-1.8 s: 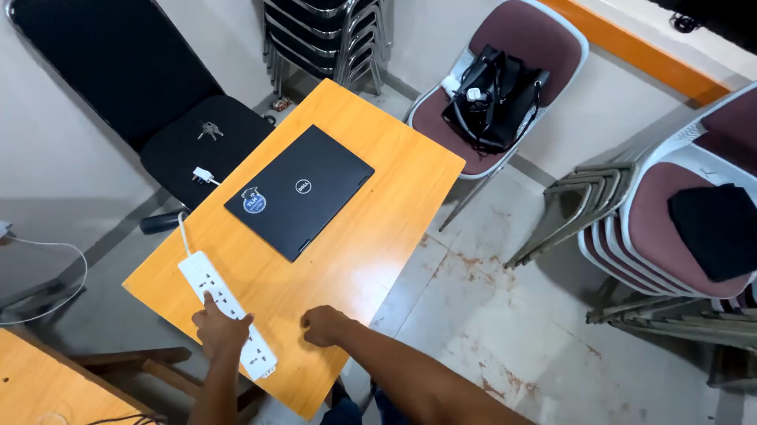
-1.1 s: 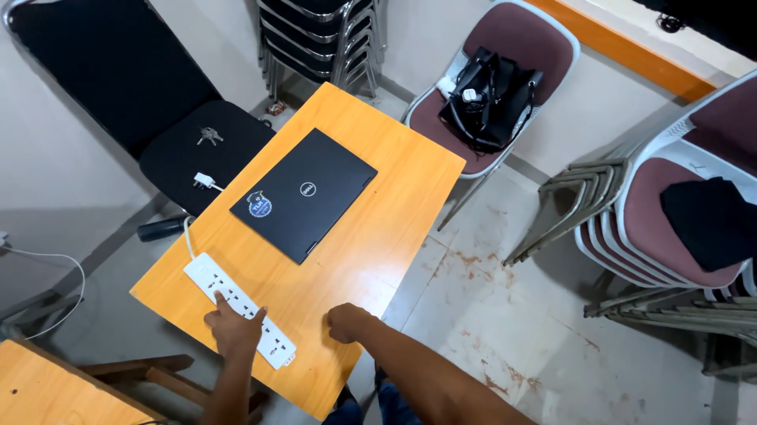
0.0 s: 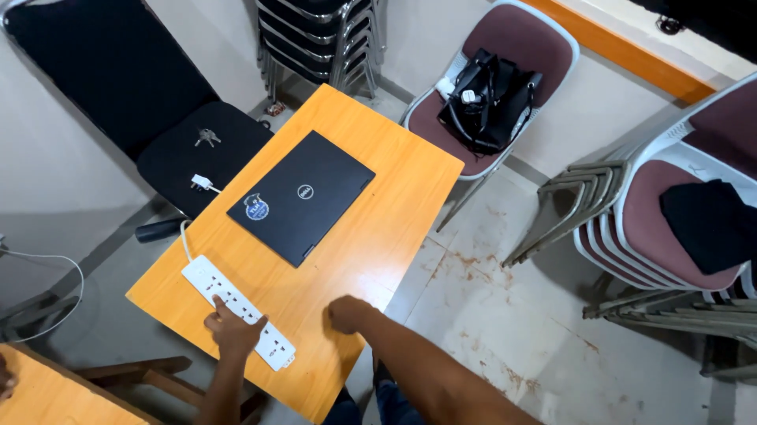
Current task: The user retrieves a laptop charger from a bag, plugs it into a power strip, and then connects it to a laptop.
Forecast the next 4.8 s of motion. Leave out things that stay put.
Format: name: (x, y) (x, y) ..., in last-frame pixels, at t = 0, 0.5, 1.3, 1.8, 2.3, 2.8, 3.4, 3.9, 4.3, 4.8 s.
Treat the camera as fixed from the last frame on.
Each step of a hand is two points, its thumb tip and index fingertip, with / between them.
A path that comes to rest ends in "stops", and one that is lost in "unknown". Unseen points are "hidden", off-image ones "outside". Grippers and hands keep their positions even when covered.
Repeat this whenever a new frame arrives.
left hand: (266, 318)/(212, 298) (322, 199)/(311, 176) (525, 99)/(511, 106) (634, 60)/(623, 61) (664, 64)/(673, 62) (754, 10)/outside outside outside outside outside
right hand: (339, 321)/(334, 320) (362, 188)/(368, 204) (581, 131)/(575, 146) (682, 84)/(680, 93) (728, 100)/(733, 106) outside outside outside (698, 12)/(692, 23) outside/(614, 4)

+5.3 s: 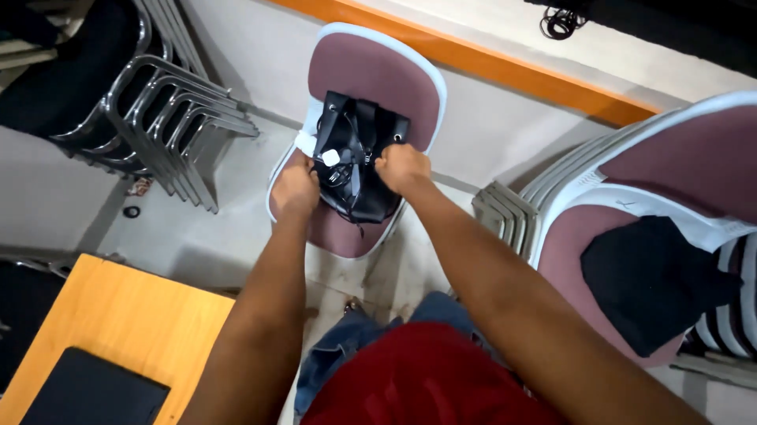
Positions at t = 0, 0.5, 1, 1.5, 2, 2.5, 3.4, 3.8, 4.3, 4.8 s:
white charger plug: (330, 157) (330, 157) (330, 157) (330, 157) (330, 157) (311, 148) (315, 127) (305, 119) (258, 177) (195, 352)
left hand: (315, 173)/(309, 162) (314, 125)/(307, 117) (309, 101)/(301, 97) (302, 115)/(298, 113) (277, 133)/(271, 133) (285, 154)/(280, 155) (292, 97)/(291, 99) (288, 105)/(281, 96) (267, 174)/(265, 169) (217, 385)/(192, 369)
right hand: (379, 160)/(386, 163) (375, 127)/(382, 131) (355, 75)/(365, 81) (338, 99)/(348, 105) (322, 113)/(322, 108) (320, 125)/(306, 118) (319, 107)/(312, 105) (297, 119)/(307, 95) (276, 182)/(265, 161) (224, 390)/(207, 364)

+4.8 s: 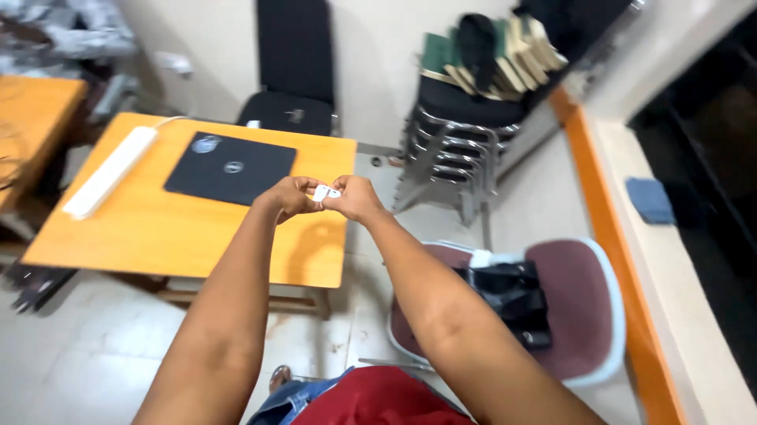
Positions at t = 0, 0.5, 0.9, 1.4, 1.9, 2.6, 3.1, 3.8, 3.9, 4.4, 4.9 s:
white charger plug: (324, 194) (188, 196) (155, 202) (136, 169) (129, 181) (130, 176) (146, 155) (136, 139) (132, 135) (125, 124) (136, 122)
left hand: (318, 204)/(324, 189) (163, 211)/(169, 191) (122, 214)/(130, 189) (97, 173)/(96, 149) (66, 162)/(74, 156) (55, 150)/(70, 149) (84, 123)/(95, 124) (68, 114)/(90, 109) (69, 107)/(91, 110) (63, 83)/(91, 100) (79, 86)/(102, 101)
right hand: (325, 204)/(335, 192) (147, 208)/(164, 196) (114, 191)/(124, 188) (86, 153)/(98, 152) (81, 164)/(77, 164) (72, 155)/(71, 148) (97, 117)/(95, 120) (103, 112)/(103, 103) (91, 104)/(91, 97) (73, 84)/(77, 74) (94, 100)/(99, 86)

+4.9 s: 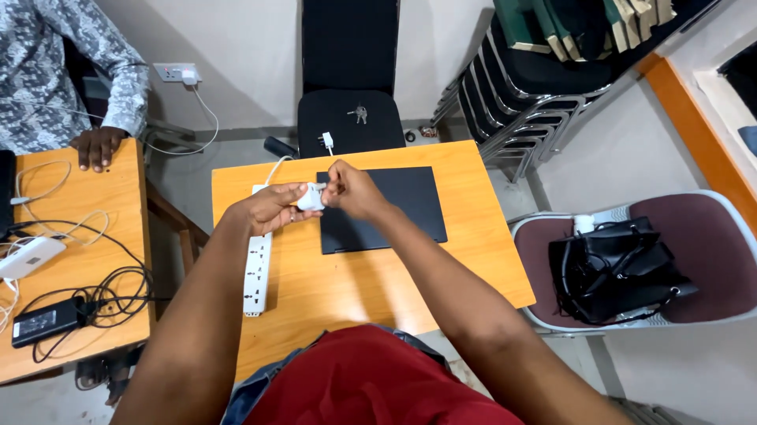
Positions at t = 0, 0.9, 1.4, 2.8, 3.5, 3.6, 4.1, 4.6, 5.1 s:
white charger plug: (310, 197) (315, 197) (320, 196) (326, 202) (328, 200) (326, 197) (313, 188) (317, 190) (325, 196)
left hand: (305, 187)/(320, 195) (306, 177)/(323, 196) (309, 169)/(324, 195) (318, 183)/(337, 198) (319, 180)/(333, 196) (318, 177)/(332, 194) (305, 167)/(318, 179) (308, 168)/(323, 181) (318, 176)/(332, 192)
right hand: (325, 200)/(332, 183) (327, 191)/(341, 178) (332, 192)/(345, 177) (342, 197)/(352, 177) (342, 196)/(341, 179) (340, 188)/(339, 179) (327, 184)/(331, 168) (340, 184)/(346, 170) (331, 184)/(340, 166)

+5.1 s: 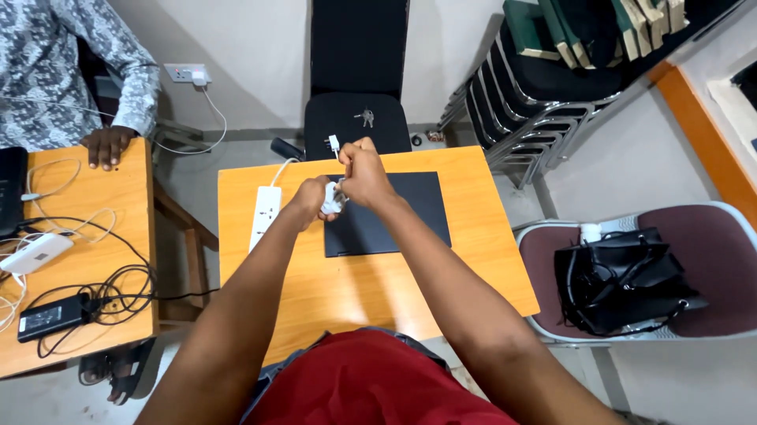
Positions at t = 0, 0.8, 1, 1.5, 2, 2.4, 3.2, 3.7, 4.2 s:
white charger plug: (332, 198) (336, 203) (338, 197) (337, 207) (339, 206) (340, 210) (342, 219) (339, 210) (300, 218)
left hand: (326, 178)/(339, 195) (328, 184)/(338, 202) (329, 175)/(343, 194) (331, 187)/(342, 204) (331, 184)/(344, 199) (331, 186)/(344, 204) (336, 190)/(350, 212) (330, 186)/(345, 200) (319, 225)/(301, 207)
right hand: (338, 187)/(348, 168) (344, 188)/(343, 170) (350, 179)/(348, 163) (342, 195)/(348, 178) (345, 194)/(349, 166) (349, 187)/(343, 172) (352, 205)/(359, 187) (363, 188)/(365, 178) (326, 224)/(323, 221)

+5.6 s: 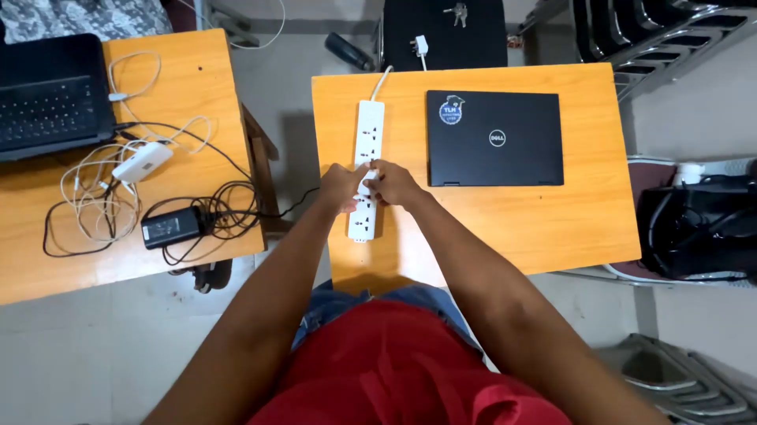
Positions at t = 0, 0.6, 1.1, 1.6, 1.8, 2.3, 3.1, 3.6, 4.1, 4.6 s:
white charger plug: (368, 182) (368, 181) (367, 182) (364, 182) (361, 186) (355, 192) hidden hidden hidden hidden
left hand: (368, 165)/(358, 180) (361, 170)/(354, 180) (362, 170)/(359, 172) (359, 177)/(349, 184) (358, 180)/(349, 186) (355, 187)/(342, 196) (486, 143)/(470, 146) outside outside outside
right hand: (366, 181)/(369, 168) (366, 176)/(367, 170) (367, 184)/(371, 171) (380, 174)/(373, 172) (372, 178)/(369, 172) (359, 186)/(376, 184) (518, 193)/(515, 205) outside outside outside

